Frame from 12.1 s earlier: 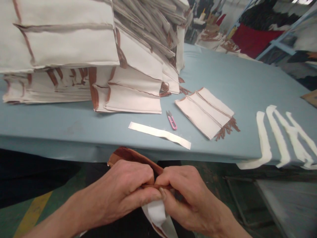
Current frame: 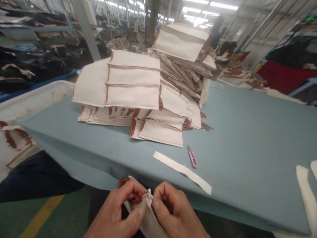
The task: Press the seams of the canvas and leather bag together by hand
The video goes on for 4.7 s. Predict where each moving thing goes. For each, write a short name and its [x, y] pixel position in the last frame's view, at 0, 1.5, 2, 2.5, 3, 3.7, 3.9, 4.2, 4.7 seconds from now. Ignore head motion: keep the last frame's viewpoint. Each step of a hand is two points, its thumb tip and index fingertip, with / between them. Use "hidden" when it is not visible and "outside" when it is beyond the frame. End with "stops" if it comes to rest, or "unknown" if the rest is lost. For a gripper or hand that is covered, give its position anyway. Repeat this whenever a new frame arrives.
canvas bag with brown leather trim: [145, 213] [148, 212] [147, 207] [148, 205] [148, 210] [151, 213] [150, 208] [153, 215] [149, 207]
left hand: [146, 202]/[145, 209] [142, 197]/[147, 192] [144, 198]/[147, 210] [146, 199]/[147, 212] [149, 199]/[145, 207] [152, 197]/[147, 209] [150, 203]/[149, 218] [153, 197]/[149, 211] [145, 202]/[142, 220]
right hand: [147, 198]/[154, 209] [153, 196]/[155, 205] [152, 196]/[152, 205] [159, 192]/[156, 204] [151, 193]/[152, 204] [154, 194]/[156, 207] [159, 197]/[156, 205] [157, 193]/[158, 205] [157, 204]/[156, 218]

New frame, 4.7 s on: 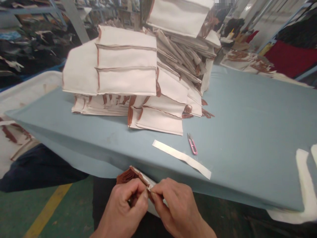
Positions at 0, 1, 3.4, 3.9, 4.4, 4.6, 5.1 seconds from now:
canvas bag with brown leather trim: [148, 193] [145, 194] [159, 185] [161, 193] [169, 191] [169, 191] [166, 182]
left hand: [144, 189]/[142, 205] [146, 179]/[155, 200] unknown
right hand: [155, 190]/[155, 202] [153, 184]/[157, 193] [162, 199]/[174, 212] [167, 200]/[169, 214] [178, 180]/[178, 183] [187, 162]/[186, 159] [174, 153]/[175, 153]

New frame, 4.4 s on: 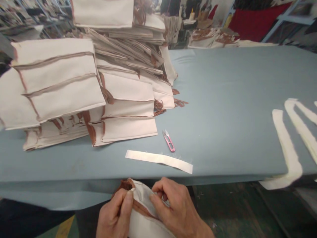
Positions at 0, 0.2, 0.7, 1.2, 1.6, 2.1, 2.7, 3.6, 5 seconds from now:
canvas bag with brown leather trim: [142, 213] [145, 210] [143, 199] [142, 194] [140, 192] [142, 195] [144, 198] [153, 208] [156, 199]
white tape strip: [159, 159] [159, 159] [159, 159] [159, 159] [159, 159] [155, 162] [157, 161] [153, 149] [284, 230]
left hand: [131, 194]/[131, 213] [132, 184]/[134, 183] [136, 171]/[139, 160] [134, 167]/[133, 160] [134, 168]/[132, 160] unknown
right hand: [153, 193]/[153, 197] [160, 168]/[159, 166] [151, 160]/[151, 160] [155, 158]/[152, 164] [141, 155]/[141, 158] [144, 155]/[143, 161] [144, 157]/[142, 161] [150, 146]/[153, 150] [288, 199]/[281, 201]

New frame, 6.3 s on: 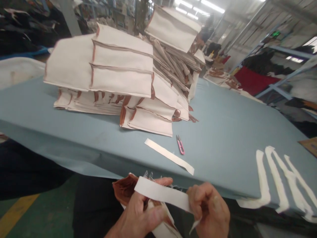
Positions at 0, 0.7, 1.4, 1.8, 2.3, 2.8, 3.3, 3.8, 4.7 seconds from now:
canvas bag with brown leather trim: [144, 205] [151, 194] [140, 191] [141, 197] [144, 196] [155, 203] [137, 212] [139, 213] [143, 205]
white tape strip: [163, 194] [164, 189] [152, 187] [151, 188] [151, 184] [166, 167] [149, 193] [150, 195] [155, 198]
left hand: [165, 204]/[166, 182] [174, 191]/[175, 205] [161, 197]/[167, 209] [156, 206]/[160, 214] [150, 204]/[160, 206] [155, 194]/[158, 181] [134, 210]/[125, 188] unknown
right hand: [211, 195]/[196, 210] [180, 191]/[178, 183] [160, 192]/[157, 188] [153, 191]/[149, 184] [160, 186]/[148, 178] [166, 166]/[159, 176] [149, 187]/[144, 204] [150, 191]/[148, 206] [150, 189]/[150, 201]

